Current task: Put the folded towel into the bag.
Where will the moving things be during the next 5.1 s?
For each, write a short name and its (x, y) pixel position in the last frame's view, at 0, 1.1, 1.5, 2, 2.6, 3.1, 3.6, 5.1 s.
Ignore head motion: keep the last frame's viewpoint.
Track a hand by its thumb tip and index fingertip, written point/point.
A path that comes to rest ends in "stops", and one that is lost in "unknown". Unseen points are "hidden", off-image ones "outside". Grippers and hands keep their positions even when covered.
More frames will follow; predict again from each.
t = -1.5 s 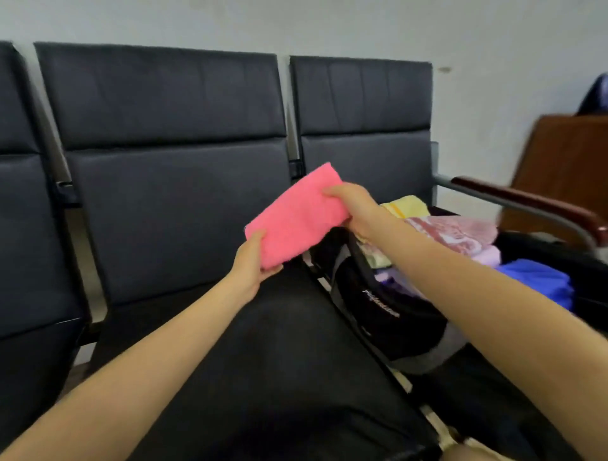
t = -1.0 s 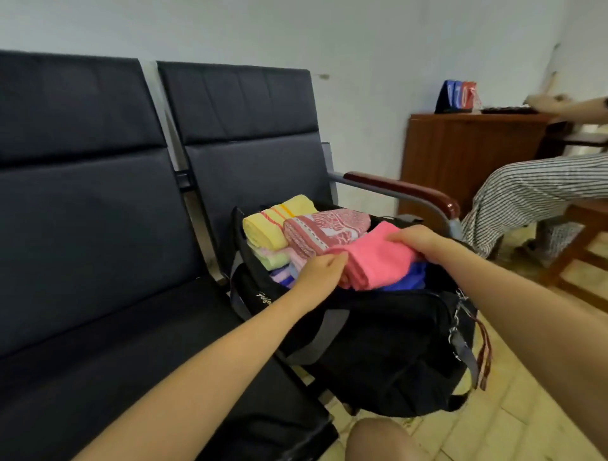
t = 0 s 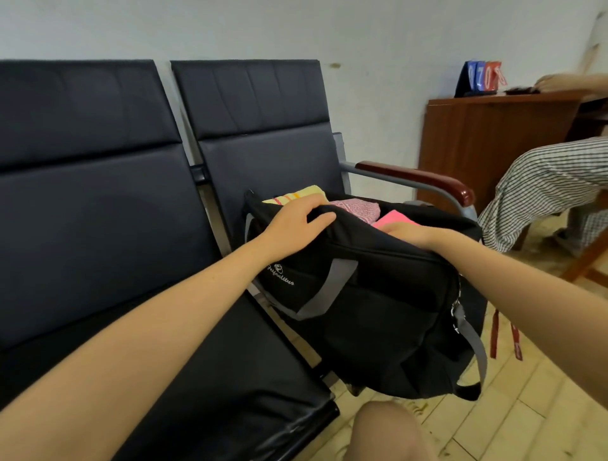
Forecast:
folded pink towel: (391, 221) (395, 234) (392, 240) (378, 246) (378, 246) (378, 246) (378, 246) hidden
black duffel bag: (366, 299) (367, 320) (368, 300) (366, 298) (365, 303) (371, 300) (370, 310) (369, 284)
left hand: (332, 213)/(331, 218) (385, 228)/(385, 218) (382, 227)/(379, 226) (324, 156)/(328, 160) (286, 207)/(290, 202) (300, 215)/(303, 214) (283, 255)/(264, 261) (286, 201)/(283, 197)
right hand: (365, 240)/(378, 246) (412, 222)/(413, 209) (413, 164)/(421, 181) (400, 181)/(409, 195) (331, 184)/(343, 182) (320, 170)/(339, 185) (317, 214)/(320, 222) (347, 210)/(357, 223)

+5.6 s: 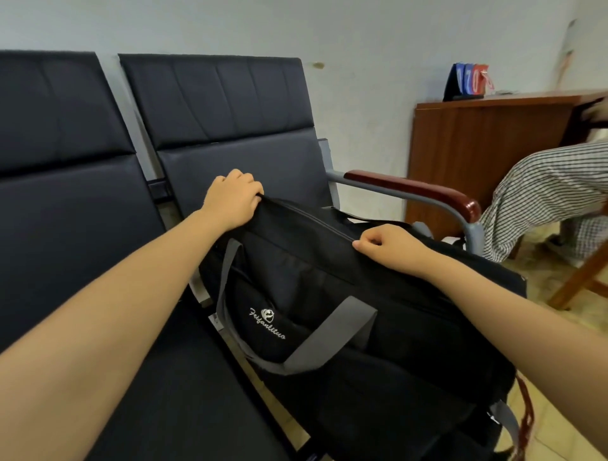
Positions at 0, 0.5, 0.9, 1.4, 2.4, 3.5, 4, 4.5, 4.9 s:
black duffel bag: (361, 323) (361, 323) (350, 321) (348, 329) (349, 326) (354, 326) (353, 329) (370, 339) (358, 336)
left hand: (260, 193)/(261, 189) (311, 206)/(313, 205) (327, 254)/(330, 242) (368, 273)/(369, 263) (505, 307)/(491, 300) (578, 351)/(551, 356) (561, 285)/(554, 318) (426, 197)/(443, 203) (347, 196)/(358, 210)
right hand: (351, 241)/(369, 258) (364, 238)/(385, 255) (407, 263)/(410, 277) (474, 300)/(480, 305) (579, 352)/(564, 371) outside (525, 363)/(519, 342) (539, 355)/(545, 349) (433, 251)/(443, 240)

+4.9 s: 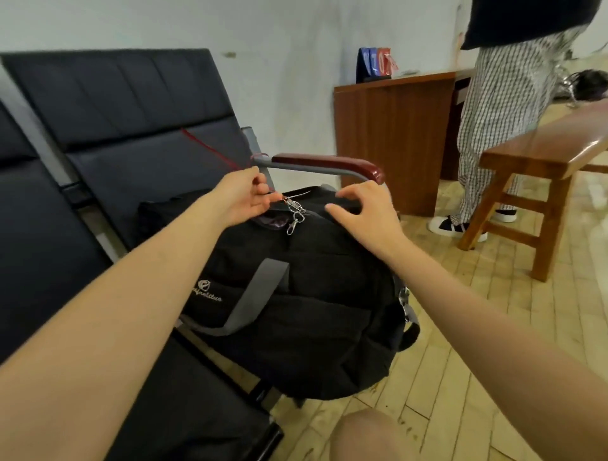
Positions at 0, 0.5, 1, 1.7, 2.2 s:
black duffel bag: (280, 285) (284, 287) (271, 275) (262, 263) (266, 263)
left hand: (255, 171)/(263, 181) (174, 172)/(186, 164) (159, 179)/(163, 180) (127, 185)/(142, 184) (131, 198)/(141, 199)
right hand: (326, 205)/(336, 197) (319, 222)/(331, 227) (199, 205)/(214, 194) (181, 201)/(197, 195) (172, 193)/(185, 195)

